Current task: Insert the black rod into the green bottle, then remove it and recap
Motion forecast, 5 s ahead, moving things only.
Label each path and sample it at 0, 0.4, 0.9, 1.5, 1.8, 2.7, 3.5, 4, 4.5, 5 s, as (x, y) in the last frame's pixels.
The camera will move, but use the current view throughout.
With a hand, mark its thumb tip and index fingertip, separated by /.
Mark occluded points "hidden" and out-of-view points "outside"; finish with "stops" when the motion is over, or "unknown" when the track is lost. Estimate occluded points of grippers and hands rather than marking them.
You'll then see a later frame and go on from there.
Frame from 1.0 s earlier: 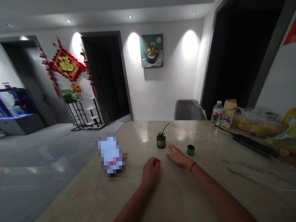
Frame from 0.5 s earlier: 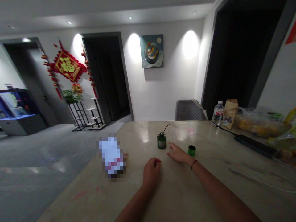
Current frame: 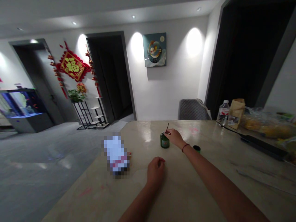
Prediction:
green glass bottle: (165, 141) (165, 141) (165, 141) (165, 141) (165, 141) (165, 141) (165, 141) (164, 142) (163, 150) (162, 155)
green bottle cap: (197, 149) (197, 149) (197, 149) (197, 149) (197, 149) (174, 133) (165, 132) (164, 132) (162, 139) (163, 144)
thin black rod: (167, 129) (168, 128) (179, 118) (184, 135) (189, 164) stops
short white stick: hidden hidden (171, 126) (180, 143) (176, 166) stops
left hand: (162, 163)/(164, 162) (162, 163)/(164, 162) (162, 163)/(164, 163) (162, 163)/(164, 163) (162, 163)/(164, 163) (162, 163)/(164, 163) (162, 164)/(164, 163) (162, 164)/(165, 163) (161, 163)/(155, 152) (165, 161)/(155, 149)
right hand: (165, 134)/(164, 134) (164, 133)/(165, 133) (176, 119)/(174, 121) (182, 137)/(180, 138) (187, 151)/(182, 150) (173, 132)/(173, 130) (164, 137)/(165, 128) (162, 140)/(165, 129) (162, 148)/(164, 135) (164, 147)/(164, 141)

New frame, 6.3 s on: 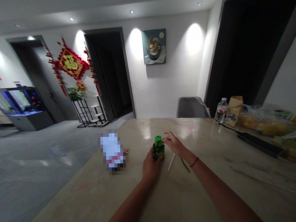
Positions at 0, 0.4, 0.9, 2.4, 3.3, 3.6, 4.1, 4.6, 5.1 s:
green glass bottle: (159, 152) (162, 152) (161, 152) (164, 144) (164, 144) (164, 144) (163, 145) (154, 153) (158, 155)
green bottle cap: (158, 140) (162, 141) (162, 140) (163, 133) (163, 133) (163, 133) (164, 133) (154, 142) (161, 146)
thin black rod: (183, 161) (183, 161) (183, 161) (176, 142) (194, 157) stops
short white stick: (171, 162) (171, 162) (171, 163) hidden (183, 150) stops
left hand: (161, 157)/(154, 146) (162, 159)/(156, 148) (159, 160)/(158, 157) (155, 152)/(147, 160) (155, 149)/(155, 166) (160, 155)/(157, 162) (157, 158)/(152, 150) (160, 156)/(151, 146) (162, 157)/(154, 146)
right hand: (163, 138)/(163, 134) (164, 138)/(162, 138) (173, 157)/(171, 159) (182, 152)/(181, 155) (171, 147)/(176, 161) (169, 142)/(173, 145) (160, 135)/(163, 131) (151, 146)/(155, 141) (156, 138)/(164, 143)

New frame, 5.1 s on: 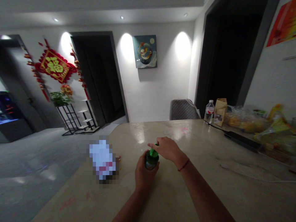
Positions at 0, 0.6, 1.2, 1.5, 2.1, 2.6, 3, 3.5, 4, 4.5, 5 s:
green bottle cap: (154, 151) (156, 150) (156, 150) (156, 150) (158, 152) (156, 149) (162, 137) (179, 135) (182, 145) (185, 151) (185, 151)
right hand: (149, 144)/(157, 147) (156, 150)/(152, 141) (153, 147)/(153, 143) (155, 151)/(155, 143) (152, 146)/(158, 145) (155, 152)/(152, 142) (161, 142)/(160, 133) (177, 139)/(176, 132) (182, 147)/(181, 141) (174, 146)/(175, 139) (151, 167)/(154, 158)

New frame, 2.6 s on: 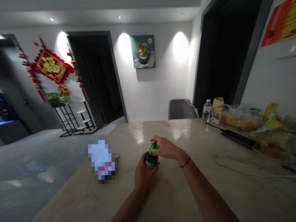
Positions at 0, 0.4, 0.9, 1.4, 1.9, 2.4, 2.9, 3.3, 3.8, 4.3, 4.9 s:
green glass bottle: (151, 161) (151, 161) (151, 160) (151, 160) (151, 160) (150, 160) (157, 151) stops
green bottle cap: (154, 147) (160, 136) (176, 134) (180, 144) (181, 150) stops
short white stick: hidden (173, 151) (173, 151) (173, 151) (173, 151) (173, 151) (173, 151) (173, 151) (173, 151) (166, 147) (158, 134)
left hand: (157, 163)/(149, 153) (157, 163)/(149, 153) (157, 163)/(149, 153) (157, 163)/(149, 153) (157, 163)/(149, 153) (157, 162)/(149, 153) (154, 163)/(147, 151) (153, 163)/(150, 153) (153, 163)/(153, 156) stops
right hand: (153, 151)/(150, 142) (159, 141)/(158, 132) (175, 138)/(174, 131) (180, 146)/(179, 140) (172, 145)/(173, 139) (150, 166)/(153, 157) (155, 154)/(155, 141) (156, 155)/(156, 141) (166, 141)/(166, 141) (168, 152)/(167, 150) (158, 138)/(158, 137)

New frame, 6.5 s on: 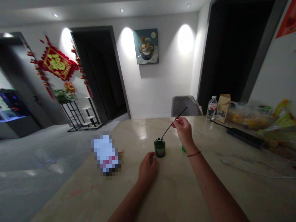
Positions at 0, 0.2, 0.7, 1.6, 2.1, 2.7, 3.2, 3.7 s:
green glass bottle: (160, 148) (160, 148) (160, 148) (160, 148) (159, 147) (160, 141) hidden hidden
thin black rod: (173, 122) (175, 121) (158, 130) (155, 130) (154, 129) (154, 125) hidden hidden
right hand: (174, 121)/(176, 119) (176, 120)/(177, 117) (160, 135)/(156, 129) (160, 157)/(158, 146) (153, 149)/(160, 141) (156, 142)/(161, 133) unknown

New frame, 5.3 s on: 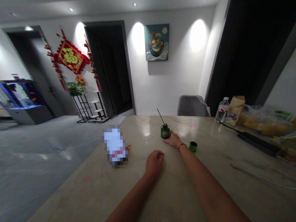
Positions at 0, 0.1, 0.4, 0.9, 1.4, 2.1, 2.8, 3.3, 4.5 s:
thin black rod: (161, 117) (160, 116) (160, 116) (160, 116) (160, 116) (160, 116) (160, 116) (166, 114) (188, 166)
left hand: (161, 156)/(163, 155) (161, 157)/(163, 155) (159, 154)/(154, 142) (159, 157)/(160, 141) (160, 159)/(158, 142) (159, 152)/(155, 157) stops
right hand: (163, 141)/(167, 131) (163, 141)/(169, 129) (166, 141)/(173, 129) (185, 154)/(183, 138) (185, 156)/(174, 142) (167, 129)/(164, 124) (164, 125)/(164, 125) (165, 120)/(165, 119) (192, 147)/(189, 140)

